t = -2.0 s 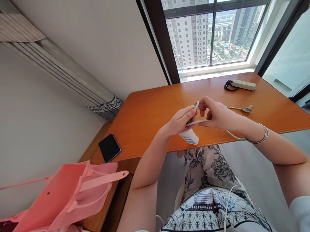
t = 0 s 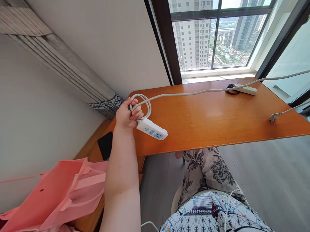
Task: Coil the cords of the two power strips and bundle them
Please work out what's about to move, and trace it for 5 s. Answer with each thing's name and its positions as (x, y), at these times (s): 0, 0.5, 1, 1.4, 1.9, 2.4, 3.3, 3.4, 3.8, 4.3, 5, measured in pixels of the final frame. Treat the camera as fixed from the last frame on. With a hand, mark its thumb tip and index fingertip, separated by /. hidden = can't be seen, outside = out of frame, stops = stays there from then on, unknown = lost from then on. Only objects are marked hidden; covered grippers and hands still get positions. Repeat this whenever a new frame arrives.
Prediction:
white power strip with blue sockets and grey cord: (152, 129) (167, 140) (175, 156) (180, 160) (189, 142) (190, 140) (195, 166) (191, 168) (191, 161) (193, 160) (198, 153)
left hand: (130, 97)/(133, 105) (152, 98)/(153, 109) (167, 101)/(166, 117) (163, 101)/(170, 120) (158, 96)/(168, 108) (184, 111)/(188, 114) (204, 123)/(210, 143) (201, 127)/(211, 141) (173, 105)/(180, 122) (171, 104)/(182, 120) (173, 99)/(186, 111)

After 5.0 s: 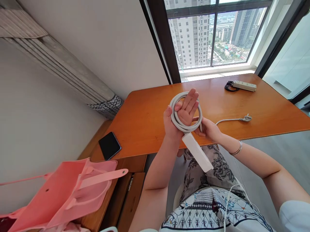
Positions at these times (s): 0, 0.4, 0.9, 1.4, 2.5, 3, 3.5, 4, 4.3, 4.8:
white power strip with blue sockets and grey cord: (197, 151) (193, 137) (193, 137) (189, 159) (199, 157) (197, 136) (196, 142) (198, 149) (197, 145) (198, 145)
left hand: (169, 98)/(183, 110) (183, 107)/(184, 108) (191, 107)/(194, 105) (201, 124)/(207, 125) (178, 101)/(184, 116) (167, 101)/(176, 113) (173, 100)/(179, 115) (187, 110)/(188, 121) (194, 117)/(194, 122) (193, 116)/(195, 120)
right hand: (197, 116)/(191, 125) (199, 136)/(196, 132) (199, 128)/(197, 126) (200, 119)/(194, 107) (207, 105)/(197, 112) (199, 126)/(197, 118) (203, 143)/(196, 126) (193, 134)/(204, 104) (197, 119)/(200, 107) (197, 119)/(201, 109)

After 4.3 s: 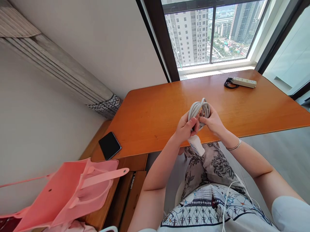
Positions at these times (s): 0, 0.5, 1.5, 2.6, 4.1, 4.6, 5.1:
white power strip with blue sockets and grey cord: (196, 144) (197, 143) (200, 144) (195, 153) (200, 139) (205, 122) (204, 119)
left hand: (193, 116)/(193, 121) (192, 115)/(194, 119) (174, 102)/(180, 112) (186, 106)/(188, 118) (183, 101)/(189, 108) (186, 105)/(190, 110) (191, 112)/(197, 117)
right hand: (196, 118)/(199, 105) (196, 117)/(201, 107) (194, 127)/(194, 114) (208, 105)/(203, 115) (211, 120)/(202, 120) (209, 125)/(213, 116) (209, 112)/(204, 112)

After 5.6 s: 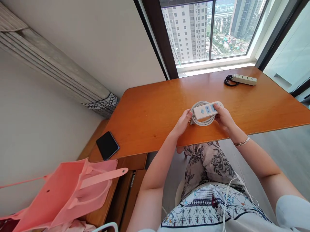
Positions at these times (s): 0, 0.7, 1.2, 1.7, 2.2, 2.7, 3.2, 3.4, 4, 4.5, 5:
white power strip with blue sockets and grey cord: (207, 111) (218, 110) (242, 105) (262, 101) stops
left hand: (192, 110)/(195, 110) (198, 109)/(198, 105) (196, 115)/(197, 113) (197, 117)/(198, 116) (197, 118)/(198, 116) (194, 115)/(196, 114) (195, 113)/(196, 112) (189, 109)/(191, 108) (187, 109)/(188, 108) (188, 110)/(190, 109) (189, 111)/(191, 111)
right hand: (212, 103)/(210, 108) (221, 107)/(221, 105) unknown

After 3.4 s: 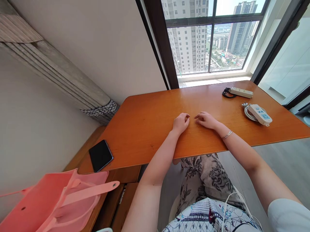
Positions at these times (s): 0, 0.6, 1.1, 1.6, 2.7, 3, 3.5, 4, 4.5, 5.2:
right hand: (197, 121)/(194, 119) (196, 122)/(194, 121) (196, 122)/(195, 121) (196, 123)/(195, 121) (196, 123)/(194, 122) (196, 123)/(194, 122) (196, 123)/(195, 121) (196, 123)/(194, 121) (195, 124)/(194, 123) (207, 121)/(205, 113)

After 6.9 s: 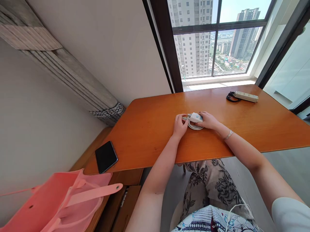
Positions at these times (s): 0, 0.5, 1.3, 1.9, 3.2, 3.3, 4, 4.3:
white power strip with blue sockets and grey cord: (195, 119) (206, 114) (216, 109) (219, 107) (221, 107) (223, 106) (264, 105) (278, 106)
left hand: (187, 120)/(186, 116) (187, 121)/(186, 116) (179, 117)/(174, 109) (158, 118)/(142, 116) (162, 110)/(168, 116) (158, 110)/(164, 117) (151, 106)/(154, 111) (127, 105)/(135, 107)
right hand: (195, 124)/(196, 115) (201, 112)/(203, 111) (215, 105)/(215, 104) (218, 103)/(220, 103) (218, 103)/(221, 102) (221, 102)/(222, 102) (265, 101)/(265, 102) (278, 103)/(280, 103)

